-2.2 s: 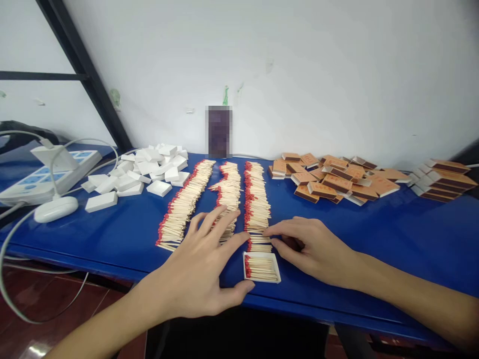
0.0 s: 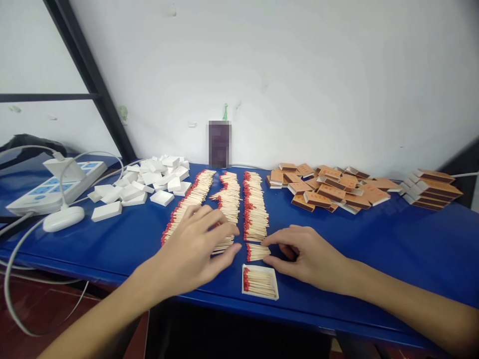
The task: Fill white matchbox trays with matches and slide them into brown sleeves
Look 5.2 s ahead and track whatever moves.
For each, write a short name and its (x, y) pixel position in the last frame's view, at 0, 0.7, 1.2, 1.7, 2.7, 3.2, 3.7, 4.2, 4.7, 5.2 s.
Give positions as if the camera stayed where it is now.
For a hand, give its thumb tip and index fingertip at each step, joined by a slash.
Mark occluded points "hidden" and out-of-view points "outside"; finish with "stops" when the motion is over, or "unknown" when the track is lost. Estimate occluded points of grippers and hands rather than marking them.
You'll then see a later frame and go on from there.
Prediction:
white matchbox tray with matches: (260, 282) (260, 282) (260, 282) (260, 282) (260, 282) (260, 282) (261, 274) (263, 269) (262, 276) (262, 278)
bundle of red-tipped matches: (258, 252) (258, 248) (260, 249) (260, 250) (263, 250) (261, 274) (261, 268) (263, 269) hidden hidden
left hand: (238, 243)/(238, 240) (259, 255)/(248, 247) (255, 253)/(250, 253) (252, 252)/(248, 254) (256, 256)/(251, 254) (248, 281)/(248, 277) (251, 270)/(253, 264) (253, 285)/(260, 254) (250, 286)/(257, 268) (253, 289)/(258, 271)
right hand: (263, 255)/(261, 250) (266, 251)/(264, 255) (266, 251)/(266, 254) (266, 251)/(265, 253) (270, 253)/(270, 256) (268, 278)/(268, 286) (271, 272)/(267, 277) (276, 279)/(274, 275) (274, 286)/(266, 276) (273, 288)/(263, 277)

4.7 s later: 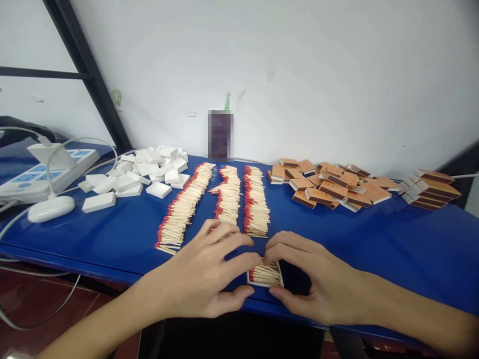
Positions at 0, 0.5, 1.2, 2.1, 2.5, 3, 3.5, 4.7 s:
left hand: (251, 284)/(258, 265) (254, 286)/(259, 268) (251, 283)/(256, 270) (248, 283)/(251, 237) (247, 284)/(252, 236) (250, 295)/(254, 246) (246, 289)/(251, 249) (241, 285)/(237, 269)
right hand: (275, 283)/(267, 273) (274, 286)/(263, 274) (274, 289)/(264, 270) (270, 240)/(260, 241) (270, 242)/(263, 243) (270, 241)/(265, 244) (270, 243)/(263, 246) (269, 240)/(261, 239)

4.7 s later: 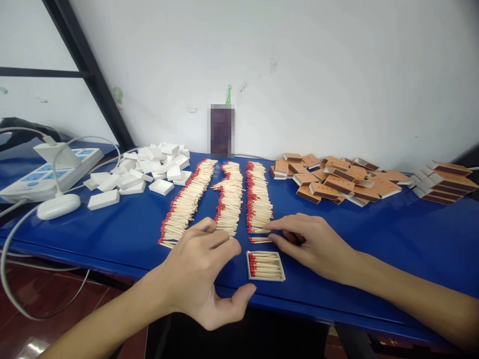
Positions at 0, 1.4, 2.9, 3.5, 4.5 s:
left hand: (244, 279)/(240, 264) (252, 276)/(255, 242) (252, 279)/(250, 251) stops
right hand: (273, 235)/(264, 235) (273, 239)/(267, 242) (271, 240)/(271, 241) stops

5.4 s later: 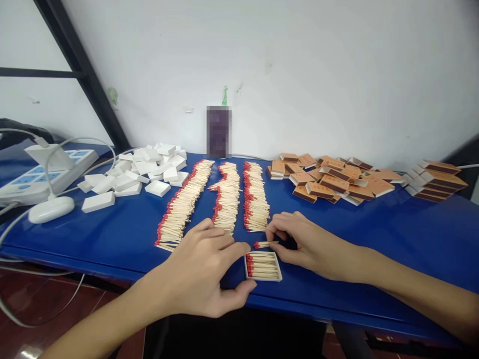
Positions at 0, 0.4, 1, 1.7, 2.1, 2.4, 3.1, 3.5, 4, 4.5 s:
small bunch of red-tipped matches: (263, 244) (265, 245) (263, 241) (262, 266) (261, 269) hidden hidden hidden hidden hidden
left hand: (250, 278)/(249, 254) (251, 277)/(250, 256) (251, 276)/(249, 256) (253, 275)/(249, 255) (253, 273)/(246, 256) (253, 273)/(246, 255) (253, 273)/(256, 252) (253, 273)/(258, 258) (253, 274)/(256, 260) (253, 268)/(255, 259)
right hand: (267, 244)/(276, 250) (271, 246)/(281, 253) (273, 241)/(280, 247) (273, 267)/(279, 272) (273, 271)/(279, 277) (273, 269)/(278, 277) (276, 267)/(281, 276) (273, 266)/(275, 276) (277, 267)/(269, 276) (278, 265)/(264, 269)

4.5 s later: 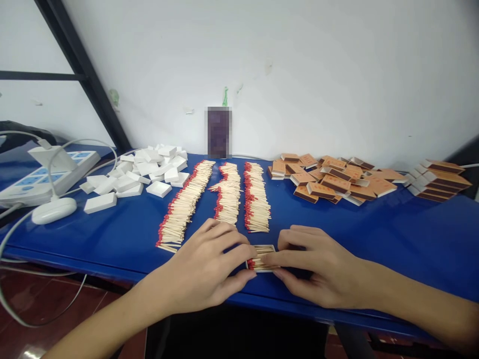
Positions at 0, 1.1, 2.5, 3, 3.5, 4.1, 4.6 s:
white matchbox tray with matches: (262, 258) (260, 256) (261, 256) (259, 258) (259, 257) (263, 266) (270, 266)
brown matchbox sleeve: (322, 190) (322, 190) (310, 212) (290, 258) (289, 261) (274, 267) (274, 266)
left hand: (254, 269)/(256, 260) (254, 267)/(260, 261) (252, 269)/(264, 245) (251, 266)/(263, 244) (251, 269)/(258, 253) (262, 288)/(256, 256) (263, 298)/(251, 263)
right hand: (279, 266)/(266, 270) (280, 263)/(266, 268) (311, 223)/(301, 212) (293, 274)/(282, 259) (290, 280)/(281, 261) (277, 285)/(270, 265) (275, 285)/(267, 265)

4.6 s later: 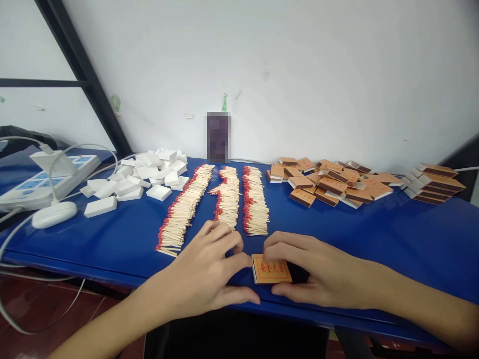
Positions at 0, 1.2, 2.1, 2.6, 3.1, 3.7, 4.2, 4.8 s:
white matchbox tray with matches: (269, 269) (477, 171) (450, 166) hidden hidden hidden hidden hidden
brown matchbox sleeve: (272, 269) outside (456, 165) (446, 163) stops
empty white matchbox tray: (159, 192) (159, 192) (159, 192) (159, 192) (157, 192) (189, 227) (269, 295) (260, 268)
left hand: (262, 301)/(250, 267) (252, 274)/(262, 263) (250, 273)/(261, 266) (160, 184)/(163, 178) (156, 197)/(158, 190) (173, 229)/(180, 233) (247, 295)/(254, 293) (253, 279)/(253, 269)
right hand: (275, 288)/(266, 268) (465, 175)/(460, 174) (453, 168)/(447, 163) (348, 209)/(330, 200) (301, 209)/(290, 210) (278, 234)/(269, 236) (272, 238)/(269, 242) (275, 241)/(276, 246)

